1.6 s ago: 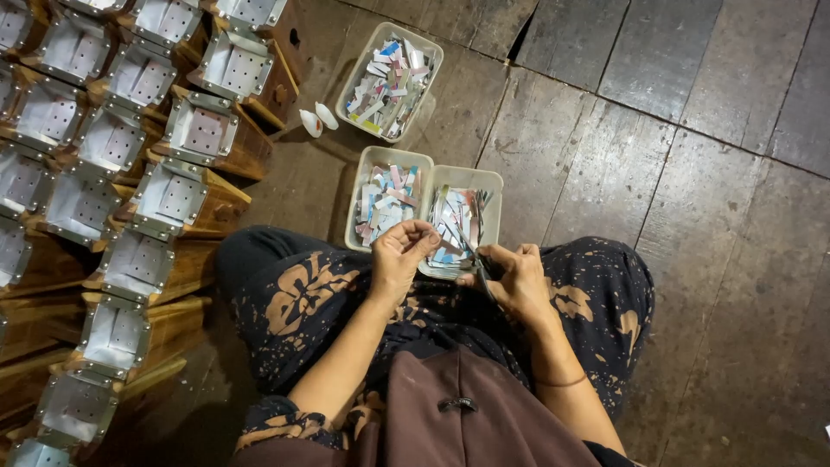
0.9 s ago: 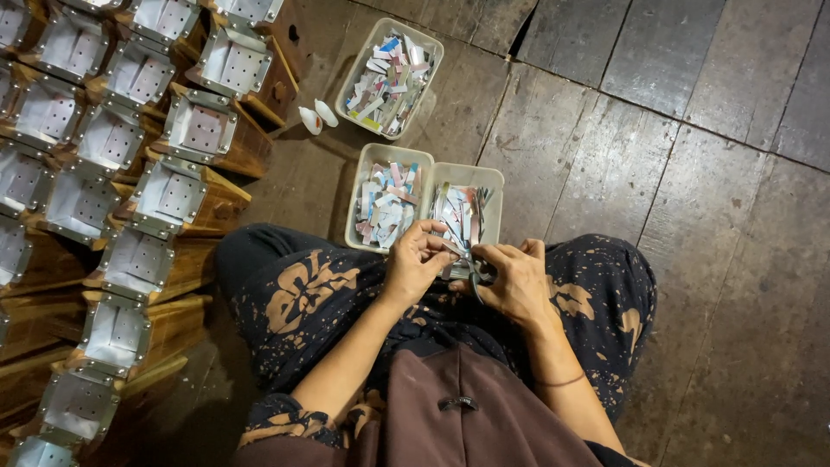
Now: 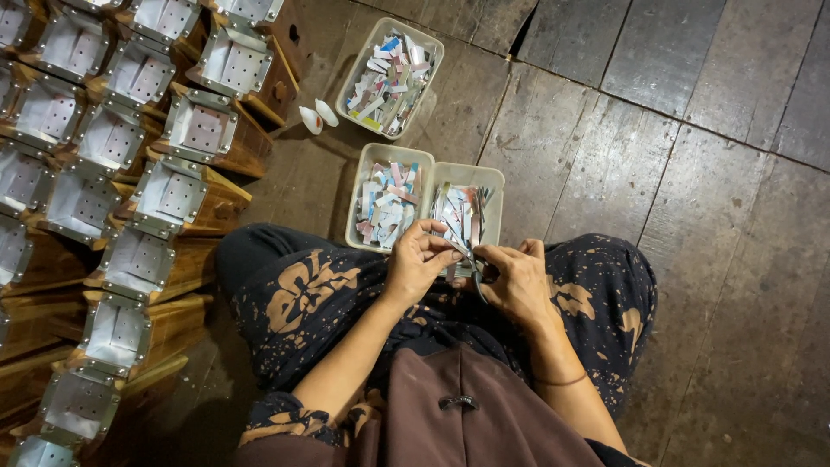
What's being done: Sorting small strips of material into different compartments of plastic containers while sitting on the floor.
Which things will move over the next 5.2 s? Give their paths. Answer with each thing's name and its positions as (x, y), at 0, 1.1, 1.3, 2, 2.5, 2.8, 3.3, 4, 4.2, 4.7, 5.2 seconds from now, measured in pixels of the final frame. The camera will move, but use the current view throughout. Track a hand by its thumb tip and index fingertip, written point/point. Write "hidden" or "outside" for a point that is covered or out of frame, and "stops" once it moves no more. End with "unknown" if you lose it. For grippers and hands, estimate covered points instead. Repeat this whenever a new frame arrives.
metal scissors with dark handles: (473, 265) (469, 268) (469, 269) (477, 264) (499, 246) (499, 245) (492, 248) (477, 260) stops
small brown and white strip: (455, 248) (450, 254) (450, 254) (437, 246) (405, 196) stops
small brown and pale blue strip: hidden hidden hidden hidden hidden hidden (449, 228) (462, 245) (450, 242) (451, 234) (458, 243)
left hand: (461, 254)/(445, 229) (448, 261)/(446, 235) (446, 264)/(445, 237) (446, 253)/(437, 231) (458, 231)/(465, 229) (473, 227)/(473, 230) (455, 239)/(458, 220) (454, 252)/(457, 243) (448, 248)/(454, 236) (441, 246)/(456, 243) (458, 246)/(461, 237)
right hand: (475, 285)/(473, 255) (474, 288)/(467, 259) (475, 289)/(469, 259) (470, 275)/(478, 252) (477, 254)/(496, 235) (475, 256)/(492, 237) (472, 263)/(489, 240) (467, 280)/(477, 249) (468, 273)/(480, 248) (462, 276)/(482, 245) (464, 280)/(475, 247)

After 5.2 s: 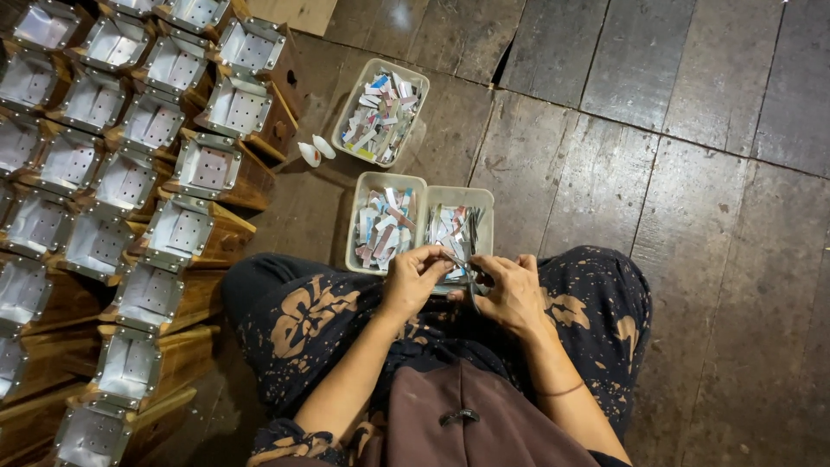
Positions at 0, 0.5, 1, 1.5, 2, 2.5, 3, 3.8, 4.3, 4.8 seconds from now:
small brown and pale blue strip: (453, 259) (455, 263) (456, 263) (452, 263) (445, 262) (443, 262) (443, 263) (432, 259) (446, 262) (447, 264)
left hand: (452, 262)/(455, 253) (454, 267)/(456, 259) (457, 265)/(458, 258) (461, 263)/(458, 258) (442, 266)/(443, 236) (443, 270)/(442, 246) (442, 271)/(442, 248) (435, 254)/(424, 249) (448, 266)/(437, 249) (449, 269)/(434, 252)

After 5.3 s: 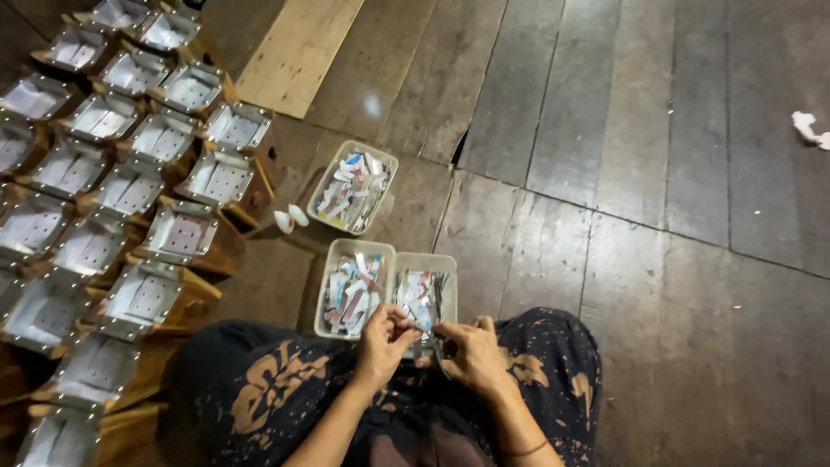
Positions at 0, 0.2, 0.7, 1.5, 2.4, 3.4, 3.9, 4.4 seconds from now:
metal scissors with dark handles: (434, 344) (435, 347) (433, 349) (433, 345) (430, 350) (431, 350) (458, 329) (456, 332)
left hand: (419, 332)/(406, 321) (419, 334)/(406, 322) (419, 337)/(406, 325) (410, 327)/(401, 312) (406, 342)/(405, 321) (406, 343)/(404, 323) (371, 304)/(375, 300) (427, 332)/(431, 327)
right hand: (421, 365)/(431, 331) (417, 369)/(430, 330) (416, 372)/(429, 336) (419, 375)/(429, 334) (428, 371)/(426, 341) (437, 370)/(427, 339) (439, 343)/(454, 321) (435, 345)/(450, 323)

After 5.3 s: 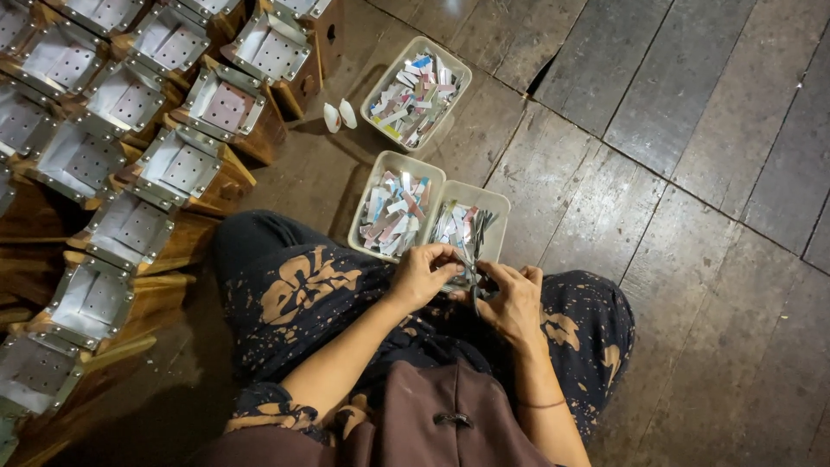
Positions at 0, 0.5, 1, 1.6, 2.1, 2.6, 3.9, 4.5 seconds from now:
left hand: (463, 268)/(463, 260) (466, 269)/(467, 260) (463, 260)/(463, 250) (450, 267)/(451, 241) stops

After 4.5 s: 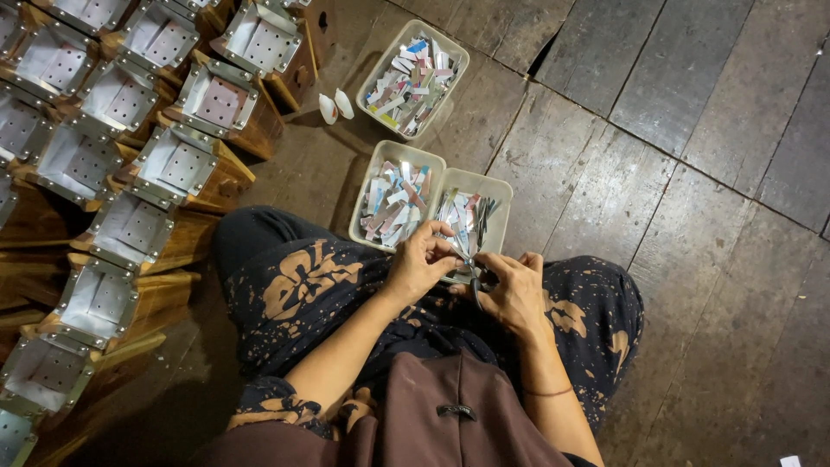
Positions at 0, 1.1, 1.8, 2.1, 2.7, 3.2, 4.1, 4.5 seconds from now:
metal scissors with dark handles: (472, 271) (473, 271) (473, 278) (472, 279) (486, 270) (504, 258) (494, 260) (480, 270)
small grey and white strip: (458, 254) (455, 252) (453, 258) (453, 260) (440, 245) hidden hidden hidden
left hand: (459, 262)/(453, 236) (461, 260)/(457, 236) (450, 267)/(451, 240) (450, 268)/(451, 242) (450, 253)/(446, 235) (464, 259)/(471, 258) (456, 261)/(461, 240) (463, 256)/(466, 240)
right hand: (462, 287)/(474, 264) (457, 294)/(475, 263) (470, 295)/(470, 266) (471, 296)/(470, 265) (482, 287)/(486, 255) (480, 265)/(501, 248) (472, 276)/(494, 252) (466, 285)/(483, 256)

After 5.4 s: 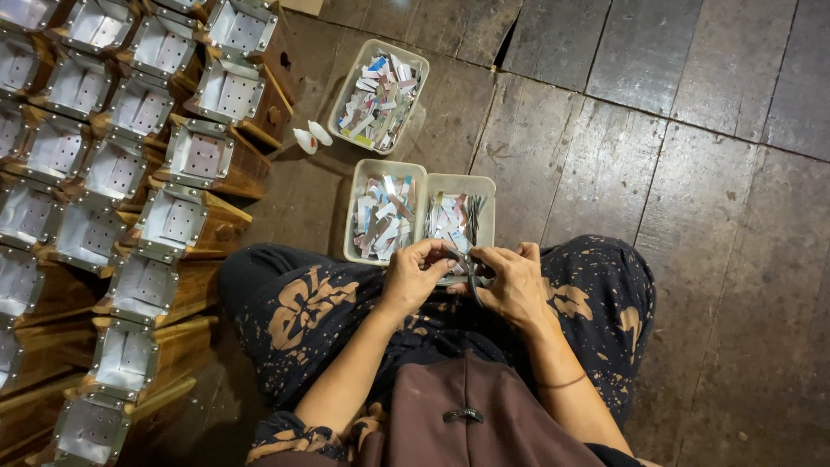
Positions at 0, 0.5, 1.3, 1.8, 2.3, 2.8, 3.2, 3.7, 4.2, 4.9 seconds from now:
small blue and white strip: (455, 256) (454, 255) (451, 254) (446, 258) (444, 259) (443, 258) (429, 249) (435, 246) (447, 253) (448, 256)
left hand: (454, 262)/(457, 248) (455, 262)/(457, 250) (453, 259)/(453, 247) (440, 263)/(442, 232) (439, 266)/(441, 237) (439, 267)/(441, 242) (441, 256)/(433, 232) (431, 244)/(427, 238) (446, 258)/(439, 238) (448, 263)/(436, 246)

